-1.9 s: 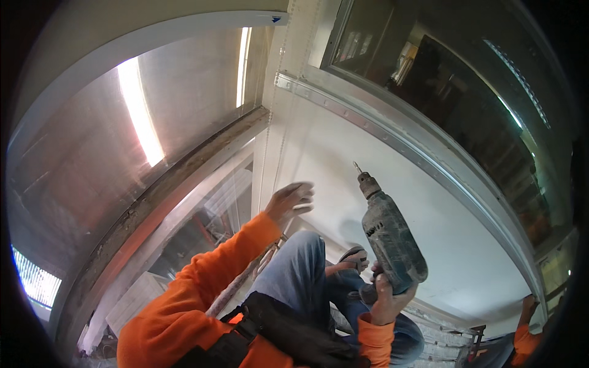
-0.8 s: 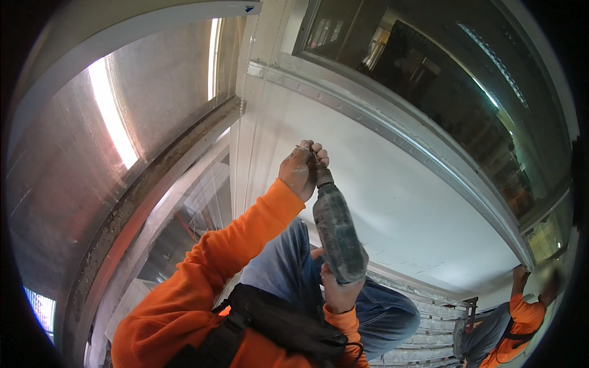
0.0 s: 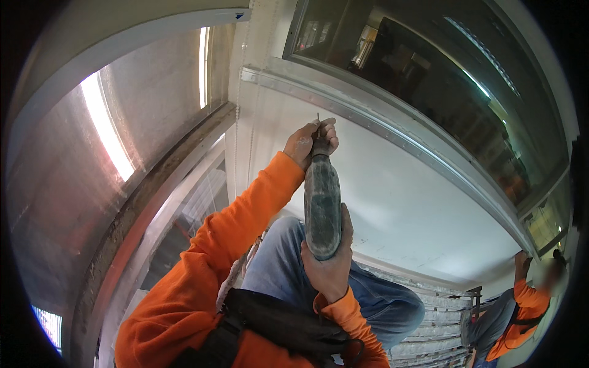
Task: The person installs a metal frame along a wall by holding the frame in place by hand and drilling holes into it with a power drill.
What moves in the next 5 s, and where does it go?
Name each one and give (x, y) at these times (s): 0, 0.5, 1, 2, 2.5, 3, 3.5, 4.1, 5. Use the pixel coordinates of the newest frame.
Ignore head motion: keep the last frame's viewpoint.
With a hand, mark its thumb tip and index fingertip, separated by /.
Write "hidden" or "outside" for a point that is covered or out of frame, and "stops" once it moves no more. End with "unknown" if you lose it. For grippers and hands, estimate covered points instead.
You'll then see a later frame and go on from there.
dusty teal power drill: (322, 204) (294, 184) (295, 175) (300, 174) (286, 177) (285, 178) (407, 223) (443, 273) (418, 235)
small metal screw: hidden hidden hidden hidden hidden hidden hidden (434, 191) (411, 156)
left hand: (317, 121)/(330, 119) (314, 109)/(326, 118) (316, 102)/(330, 112) (308, 99)/(324, 115) (312, 104)/(312, 109) (312, 106)/(313, 112) (388, 138)/(394, 145) (438, 197)/(448, 203) (410, 161)/(423, 164)
right hand: (308, 243)/(345, 206) (277, 224)/(325, 182) (276, 211)/(330, 172) (281, 213)/(333, 174) (272, 222)/(322, 180) (268, 221)/(320, 181) (397, 261)/(429, 220) (425, 302)/(438, 282) (398, 264)/(410, 245)

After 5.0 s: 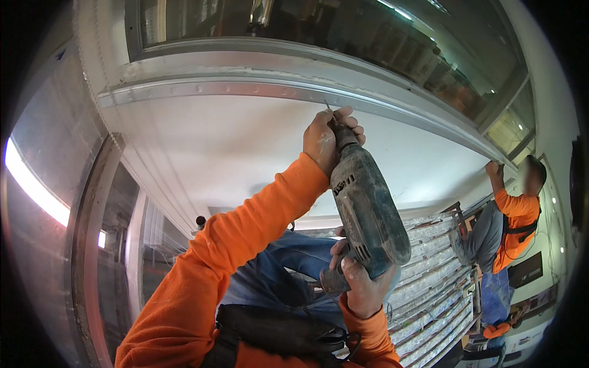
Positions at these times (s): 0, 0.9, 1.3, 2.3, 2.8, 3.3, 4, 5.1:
dusty teal power drill: (366, 207) (365, 205) (363, 206) (364, 208) (365, 207) (359, 204) (362, 220) (359, 218)
right hand: (349, 258)/(359, 224) (341, 254)/(358, 221) (339, 258)/(352, 224) (340, 258)/(352, 224) (340, 258)/(352, 224) (337, 257)/(347, 224) (346, 267)/(357, 234) (338, 262)/(367, 229)

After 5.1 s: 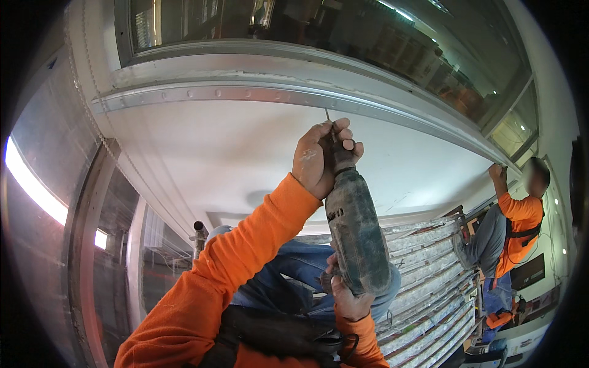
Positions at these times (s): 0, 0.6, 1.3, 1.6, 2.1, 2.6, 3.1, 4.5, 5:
dusty teal power drill: (355, 228) (363, 218) (363, 217) (366, 218) (366, 217) (363, 216) (360, 217) (362, 250) (385, 313)
small metal screw: (327, 114) (323, 106) (323, 106) (326, 107) (325, 107) (324, 106) (323, 106) (319, 127) hidden
left hand: (329, 124)/(344, 123) (329, 114)/(344, 115) (328, 113)/(345, 119) (334, 115)/(347, 121) (336, 114)/(346, 120) (333, 112)/(341, 119) (332, 113)/(341, 119) (301, 133)/(317, 136) (360, 224)/(359, 229)
right hand: (334, 273)/(364, 239) (339, 271)/(353, 239) (340, 268)/(352, 245) (342, 269)/(354, 246) (343, 268)/(355, 244) (341, 269)/(353, 244) (340, 267)/(352, 243) (356, 290)/(363, 259) (390, 342)/(382, 319)

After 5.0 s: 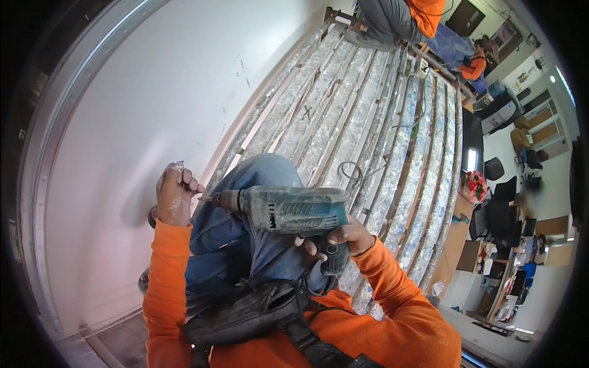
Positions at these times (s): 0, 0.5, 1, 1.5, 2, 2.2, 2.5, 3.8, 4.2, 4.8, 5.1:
dusty teal power drill: (293, 212) (303, 199) (297, 203) (300, 196) hidden hidden hidden (429, 84) outside outside outside
left hand: (175, 166)/(181, 170) (203, 149)/(206, 146) (214, 172)/(224, 173) (238, 149)/(241, 147) (276, 157)/(273, 156) (267, 150)/(264, 151) (234, 145)/(240, 149) (112, 66)/(91, 29) (105, 59)/(80, 39) (108, 73)/(80, 59) (102, 75)/(72, 66)
right hand: (334, 238)/(301, 216) (332, 226)/(309, 211) (328, 234)/(313, 216) (321, 220)/(302, 205) (268, 171)/(251, 164) (255, 166)/(241, 160) (258, 162)/(249, 154) (438, 123)/(427, 102) outside outside outside

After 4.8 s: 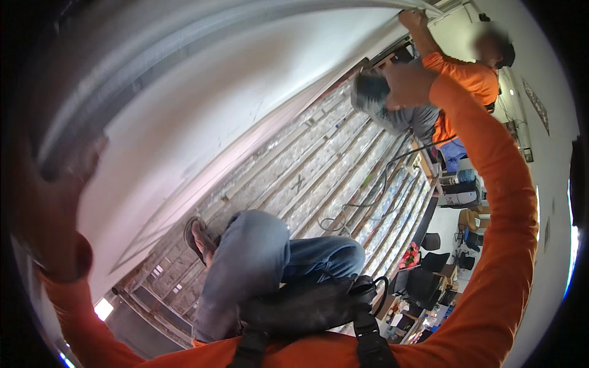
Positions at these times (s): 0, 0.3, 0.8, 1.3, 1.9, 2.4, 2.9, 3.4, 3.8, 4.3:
dusty teal power drill: (373, 90) (434, 83) (481, 105) (493, 67) (513, 18) (504, 7) (507, 3) outside hidden hidden
left hand: (101, 140)/(50, 94) (93, 159)/(35, 117) (70, 169)/(33, 140) (50, 158)/(22, 145) unknown
right hand: (399, 102)/(404, 95) (454, 99)/(451, 88) (482, 133)/(476, 116) (497, 94)/(490, 72) (515, 33)/(508, 17) (512, 25)/(506, 13) unknown

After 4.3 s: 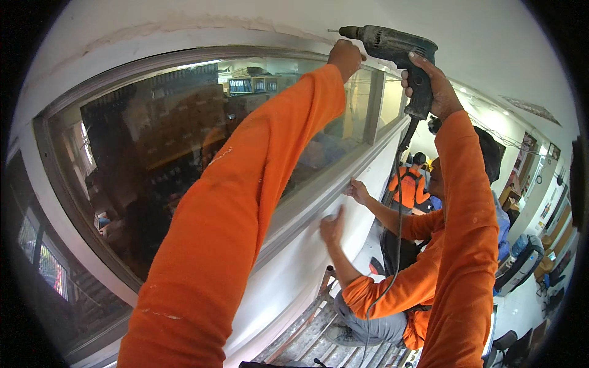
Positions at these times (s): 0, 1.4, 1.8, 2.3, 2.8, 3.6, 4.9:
dusty teal power drill: (398, 48) (445, 298) outside outside outside outside outside
left hand: (361, 52)/(365, 53) (272, 330)/(275, 325) outside unknown
right hand: (414, 58)/(411, 63) (454, 341)/(431, 322) outside outside outside outside outside

